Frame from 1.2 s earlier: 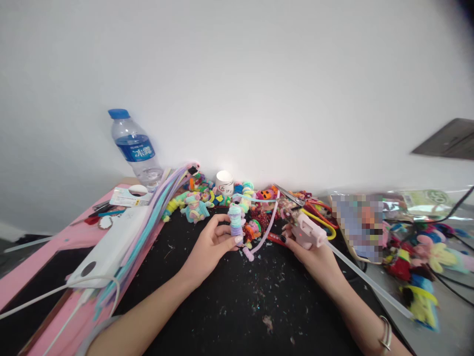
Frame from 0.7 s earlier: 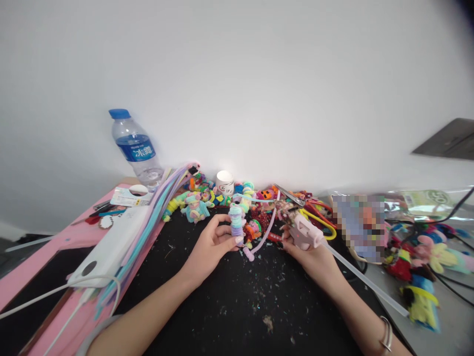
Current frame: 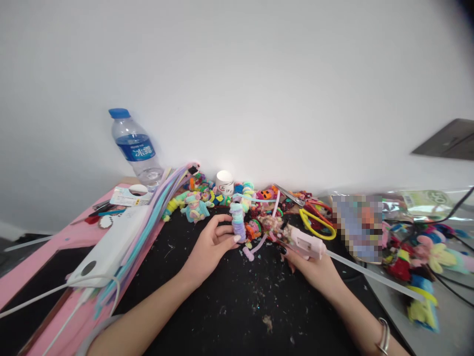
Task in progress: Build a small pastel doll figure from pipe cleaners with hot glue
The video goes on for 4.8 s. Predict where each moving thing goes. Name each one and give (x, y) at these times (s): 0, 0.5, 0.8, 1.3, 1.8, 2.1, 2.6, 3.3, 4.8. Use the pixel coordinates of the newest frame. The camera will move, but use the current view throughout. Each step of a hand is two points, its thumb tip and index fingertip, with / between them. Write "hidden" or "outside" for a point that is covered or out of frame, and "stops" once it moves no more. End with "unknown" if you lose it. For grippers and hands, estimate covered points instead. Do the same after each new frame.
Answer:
pastel pipe cleaner doll body: (238, 223) (243, 227) (242, 227) (241, 226) (236, 221) (242, 225) (245, 227) (245, 227) (229, 214)
pink hot glue gun: (298, 240) (287, 252) (287, 252) (284, 251) (298, 226) (291, 248) (287, 252) (286, 252) (297, 230)
left hand: (240, 235)/(235, 221) (244, 246)/(237, 231) (246, 245)/(236, 231) (243, 242)/(232, 228) (236, 234)/(225, 222) (241, 236)/(233, 222) (244, 241)/(236, 226) (243, 241)/(237, 226) (229, 224)/(225, 212)
right hand: (284, 249)/(292, 262) (276, 260)/(273, 260) (276, 259)/(275, 260) (275, 260)/(272, 257) (293, 236)/(293, 225) (281, 257)/(288, 261) (278, 259)/(285, 263) (277, 260)/(288, 265) (273, 252)/(267, 244)

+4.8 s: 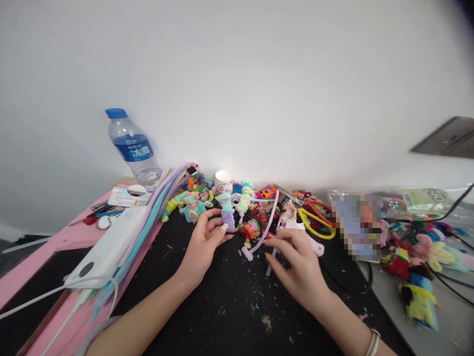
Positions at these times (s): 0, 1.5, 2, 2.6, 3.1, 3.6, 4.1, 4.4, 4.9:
pastel pipe cleaner doll body: (227, 214) (250, 236) (250, 237) (250, 238) (250, 239) (251, 238) (252, 241) stops
short pink pipe cleaner arm piece: (247, 254) (250, 237) (250, 239) (249, 241) (249, 242) (250, 240) (250, 243) stops
left hand: (227, 223)/(223, 212) (244, 249)/(236, 226) (248, 253)/(242, 228) (250, 256)/(249, 236) (251, 258)/(251, 240) (251, 253)/(249, 236) (253, 256)/(251, 239) (253, 259)/(250, 243) (253, 260)/(250, 244)
right hand: (272, 252)/(266, 243) (271, 249)/(269, 252) (269, 250)/(266, 253) (264, 247)/(262, 252) (264, 248)/(263, 255) (264, 246)/(264, 249) (265, 246)/(263, 251) (265, 248)/(264, 254) (264, 249)/(264, 256)

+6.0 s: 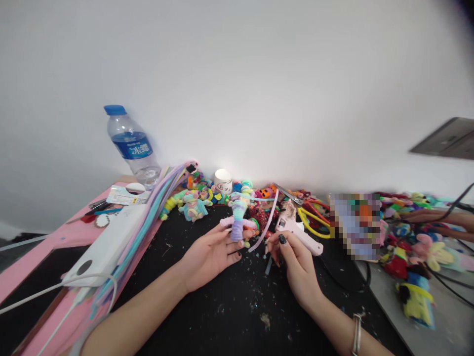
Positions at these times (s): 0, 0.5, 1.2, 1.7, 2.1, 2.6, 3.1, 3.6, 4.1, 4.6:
pastel pipe cleaner doll body: (238, 222) (234, 221) (252, 240) (253, 246) (256, 243) (260, 243) (258, 245) (255, 243) (259, 249) (239, 235)
short pink pipe cleaner arm piece: (238, 222) (235, 225) (250, 242) (250, 249) (255, 247) (259, 245) (258, 248) (256, 249) (255, 253) (240, 238)
left hand: (231, 231)/(241, 223) (240, 236)/(240, 220) (252, 257)/(246, 235) (255, 265)/(251, 240) (257, 267)/(244, 238) (243, 242)/(248, 251) (247, 247)/(246, 264) (257, 265)/(252, 249) (253, 268)/(249, 246) (245, 245)/(242, 239)
right hand: (280, 238)/(270, 244) (280, 238)/(271, 247) (265, 251)/(260, 256) (263, 254)/(260, 266) (256, 256)/(253, 251) (260, 252)/(258, 248) (259, 255)/(257, 251) (258, 257)/(261, 247) (257, 262)/(263, 241) (258, 262)/(263, 240)

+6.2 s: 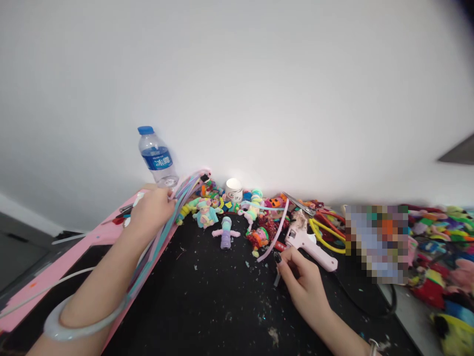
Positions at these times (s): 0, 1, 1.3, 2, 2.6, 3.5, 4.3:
long pink pipe cleaner: hidden (281, 269) (296, 283) (304, 277) (310, 299) (316, 293) (318, 293)
left hand: (180, 197)/(175, 203) (232, 214)/(234, 220) (249, 237)/(251, 247) (245, 238)/(250, 251) (251, 244)/(251, 255) (250, 243)/(251, 252) (249, 243)/(248, 255)
right hand: (279, 259)/(285, 274) (275, 264)/(284, 283) (270, 267)/(278, 281) (266, 270)/(272, 284) (265, 272)/(272, 286) (268, 269)/(270, 284) (266, 274)/(268, 287)

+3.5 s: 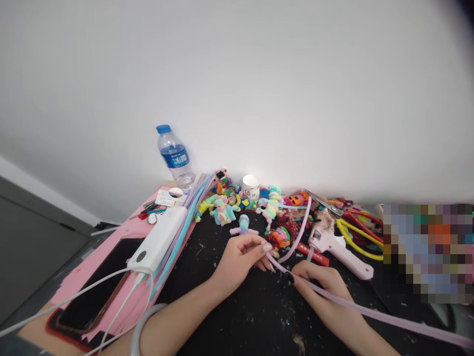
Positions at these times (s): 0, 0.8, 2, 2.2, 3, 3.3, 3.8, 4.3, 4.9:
long pink pipe cleaner: (352, 307) (355, 306) (356, 305) (357, 303) (320, 216) (367, 214) (316, 214) (306, 216) (312, 216)
left hand: (272, 244)/(273, 254) (271, 244)/(269, 257) (268, 241)/(268, 260) (280, 256)/(277, 262) (289, 290)/(284, 296) (288, 283)/(281, 297) (291, 292)/(285, 304) (289, 293)/(282, 307) (294, 290)/(284, 305)
right hand: (291, 273)/(294, 289) (289, 278)/(292, 292) (295, 271)/(300, 289) (294, 272)/(300, 291) (293, 272)/(301, 290) (289, 277)/(298, 292) (294, 272)/(302, 294) (291, 273)/(302, 298) (299, 266)/(311, 291)

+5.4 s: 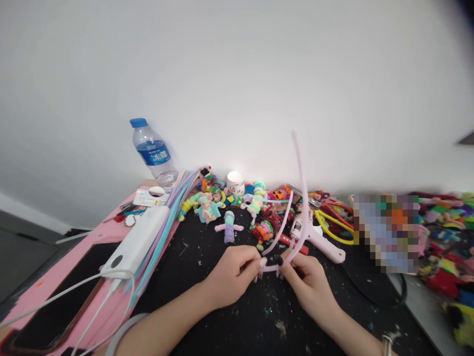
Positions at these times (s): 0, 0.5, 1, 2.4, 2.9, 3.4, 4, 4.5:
long pink pipe cleaner: (305, 210) (325, 221) (312, 219) (359, 279) (360, 246) (351, 307) (346, 293) (353, 294)
left hand: (265, 259)/(258, 281) (267, 271)/(269, 269) (266, 277)/(266, 280) (274, 270)/(265, 280) (272, 263)/(269, 275) (260, 246)/(261, 257) (262, 268)/(271, 271) (262, 254)/(259, 262)
right hand: (278, 259)/(280, 278) (281, 254)/(283, 274) (281, 256)/(284, 279) (280, 265)/(284, 285) (278, 264)/(284, 284) (272, 268)/(276, 288) (277, 259)/(279, 276) (279, 255)/(283, 272)

